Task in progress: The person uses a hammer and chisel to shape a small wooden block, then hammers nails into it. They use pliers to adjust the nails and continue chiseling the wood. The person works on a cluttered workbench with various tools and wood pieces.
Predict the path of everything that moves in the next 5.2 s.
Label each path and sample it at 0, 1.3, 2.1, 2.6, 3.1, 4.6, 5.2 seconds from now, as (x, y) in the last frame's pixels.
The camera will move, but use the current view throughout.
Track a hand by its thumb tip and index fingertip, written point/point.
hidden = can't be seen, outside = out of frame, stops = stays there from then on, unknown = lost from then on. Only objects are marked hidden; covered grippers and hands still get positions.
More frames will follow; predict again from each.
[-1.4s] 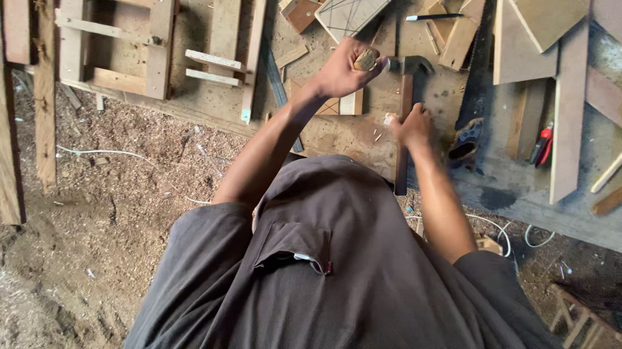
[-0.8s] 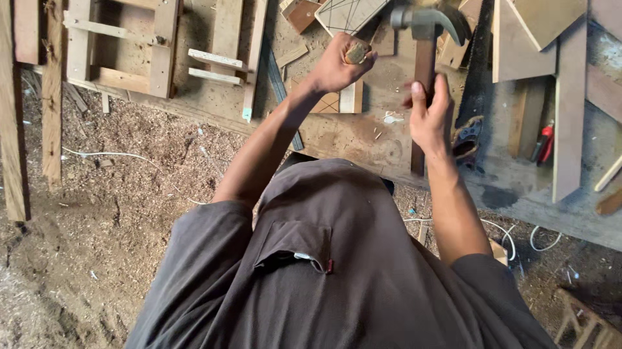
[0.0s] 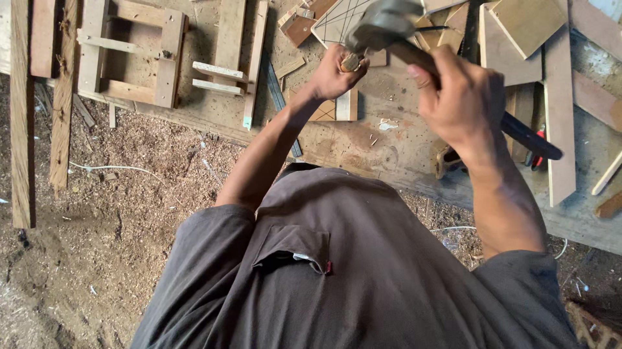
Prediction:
claw hammer with dark wooden handle: (442, 73) (438, 58) (444, 120) (420, 128) stops
chisel with orange wooden handle: (347, 70) (351, 71) (361, 137) (355, 145) (362, 135) (376, 137) (372, 136)
left hand: (367, 63)/(356, 77) (372, 63)/(353, 77) (379, 174)/(377, 164) (371, 180)/(374, 174) (345, 128)/(343, 111) (317, 106)/(313, 98) (318, 105)/(312, 96)
right hand: (415, 66)/(432, 71) (432, 54)/(443, 65) (426, 107)/(437, 107) (402, 119)/(418, 112) (366, 145)/(365, 134) (375, 153)/(375, 136) (374, 149)/(372, 133)

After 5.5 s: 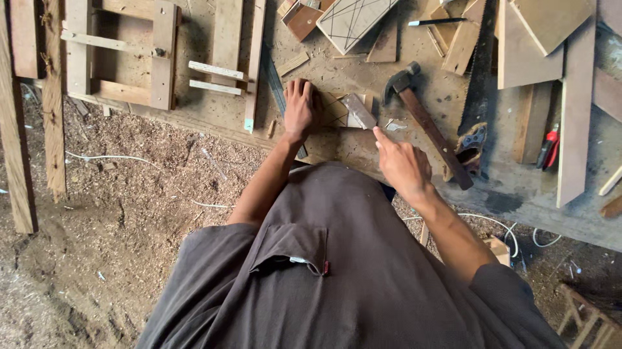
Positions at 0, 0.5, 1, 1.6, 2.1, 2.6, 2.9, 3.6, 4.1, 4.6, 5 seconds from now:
claw hammer with dark wooden handle: (424, 120) (424, 120) (424, 120) (424, 120) (417, 110) (411, 102) (409, 99) (458, 58) (444, 70) (437, 58) (419, 68)
chisel with orange wooden handle: (377, 132) (374, 132) (375, 115) (373, 113) (364, 88) (355, 64) (357, 62) (353, 63) (353, 64) (357, 62) (353, 53)
left hand: (318, 96)/(312, 87) (317, 95)/(312, 85) (317, 89)/(313, 83) (317, 88)/(313, 82) (339, 93)/(345, 62) (377, 53)/(362, 59) (381, 48)/(360, 63) (378, 50)/(357, 67) (374, 56)/(362, 68) (377, 55)/(366, 65) (371, 56)/(370, 42)
right hand: (379, 146)/(376, 130) (374, 142)/(371, 127) (383, 126)/(382, 122) (362, 115)/(377, 119) unknown

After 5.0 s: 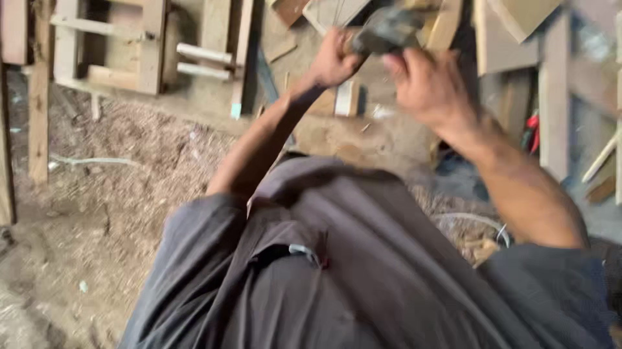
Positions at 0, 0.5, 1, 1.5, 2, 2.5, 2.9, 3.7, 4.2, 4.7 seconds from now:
claw hammer with dark wooden handle: (413, 58) (440, 38) (412, 47) (425, 68) (446, 69) (425, 107) (422, 116) (404, 97) (398, 95) (387, 93)
chisel with orange wooden handle: (348, 50) (352, 57) (350, 58) (354, 57) (371, 101) (363, 130) (356, 137) (358, 58) (378, 63) (373, 74)
left hand: (365, 53)/(364, 39) (369, 53)/(364, 62) (369, 54)/(363, 53) (371, 55)/(367, 61) (391, 104)/(381, 108) (387, 167)/(387, 160) (369, 183)/(371, 171) (381, 57)/(362, 48) (347, 83)/(305, 53) (314, 86)/(323, 50)
right hand: (389, 58)/(398, 42) (425, 37)/(429, 45) (409, 55)/(428, 62) (406, 60)/(415, 63) (430, 60)/(438, 66) (409, 98)/(415, 91) (405, 104)/(416, 101) (385, 83)/(401, 89) (414, 27)/(414, 23) (405, 18)/(388, 55)

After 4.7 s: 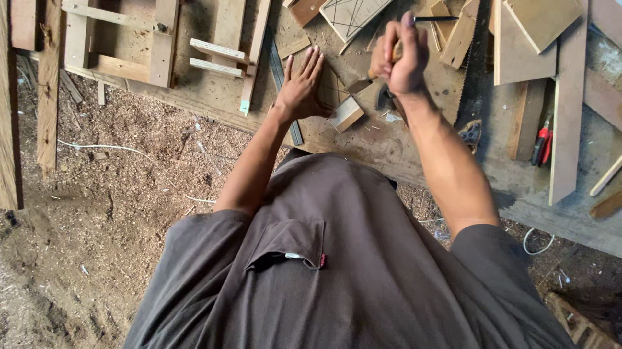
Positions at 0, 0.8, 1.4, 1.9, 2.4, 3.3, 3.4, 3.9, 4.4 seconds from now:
chisel with orange wooden handle: (377, 76) (367, 68) (348, 117) (341, 135) (379, 76) (365, 67) (363, 67) (357, 70) (361, 74)
small wooden block with crossed pencil lines: (333, 97) (335, 98) (333, 97) (336, 100) (337, 81) stops
left hand: (317, 81)/(328, 46) (330, 119)/(323, 56) (332, 119)/(321, 56) (314, 96)/(325, 54) (329, 100)/(320, 41) (317, 104)/(307, 63) stops
right hand: (415, 19)/(394, 56) (401, 10)/(382, 45) (347, 107)/(352, 118) (324, 138)/(338, 144) (409, 55)/(409, 49) (358, 43)/(380, 42) (357, 44)/(379, 43) (349, 49)/(370, 46) (358, 55)/(371, 53)

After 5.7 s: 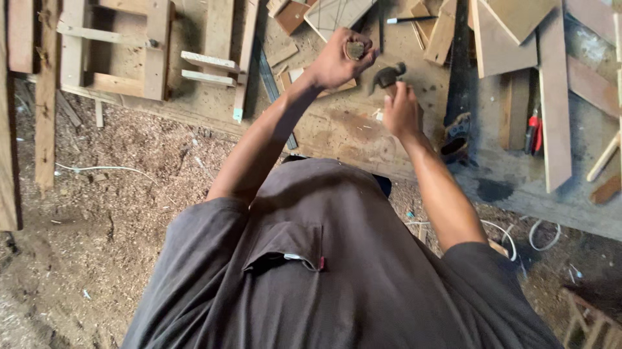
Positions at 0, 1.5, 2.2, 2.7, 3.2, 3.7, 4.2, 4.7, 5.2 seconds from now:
claw hammer with dark wooden handle: (400, 107) (423, 43) (429, 30) (436, 45) (416, 117) (404, 100) (404, 98) (403, 94) (402, 90)
chisel with orange wooden handle: (349, 58) (353, 62) (345, 61) (354, 58) (355, 50) (358, 69) (371, 79) (381, 63) (355, 53)
left hand: (377, 55)/(359, 62) (374, 62)/(360, 67) (370, 58)/(356, 68) (383, 46)/(374, 56) (394, 9)/(390, 24) (387, 73)/(379, 80) (327, 102)/(304, 60) (309, 108)/(307, 70) (311, 106)/(309, 69)
right hand: (390, 92)/(400, 82) (410, 33)/(416, 41) (415, 25)/(425, 36) (424, 38)/(431, 27) (400, 109)/(415, 96) (395, 88)/(403, 83) (389, 71)/(397, 66) (401, 38)/(389, 43) (368, 26)/(358, 36)

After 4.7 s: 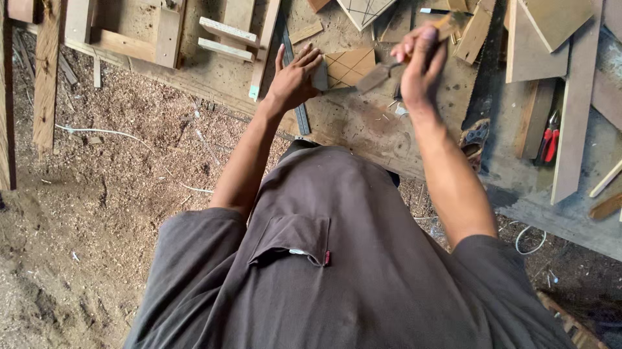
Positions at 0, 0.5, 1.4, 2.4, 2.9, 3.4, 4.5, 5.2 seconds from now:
claw hammer with dark wooden handle: (427, 100) (430, 98) (430, 98) (430, 98) (438, 103) (463, 112) (621, 64) (534, 65)
chisel with orange wooden handle: (401, 58) (376, 44) (377, 48) (382, 52) (390, 36) (391, 37) (385, 43) (376, 52)
left hand: (318, 96)/(320, 55) (319, 94)/(321, 54) (319, 95)/(322, 55) (450, 33)/(439, 18) (432, 28)/(400, 41) (421, 34)/(395, 46) (409, 42)/(393, 55) (401, 49)/(390, 53)
right hand: (428, 34)/(413, 37) (394, 16)/(381, 26) (398, 27)/(383, 34) (385, 46)/(396, 28) (411, 105)/(433, 87) (431, 100)/(447, 91) (532, 51)/(526, 45) (494, 56)/(497, 73)

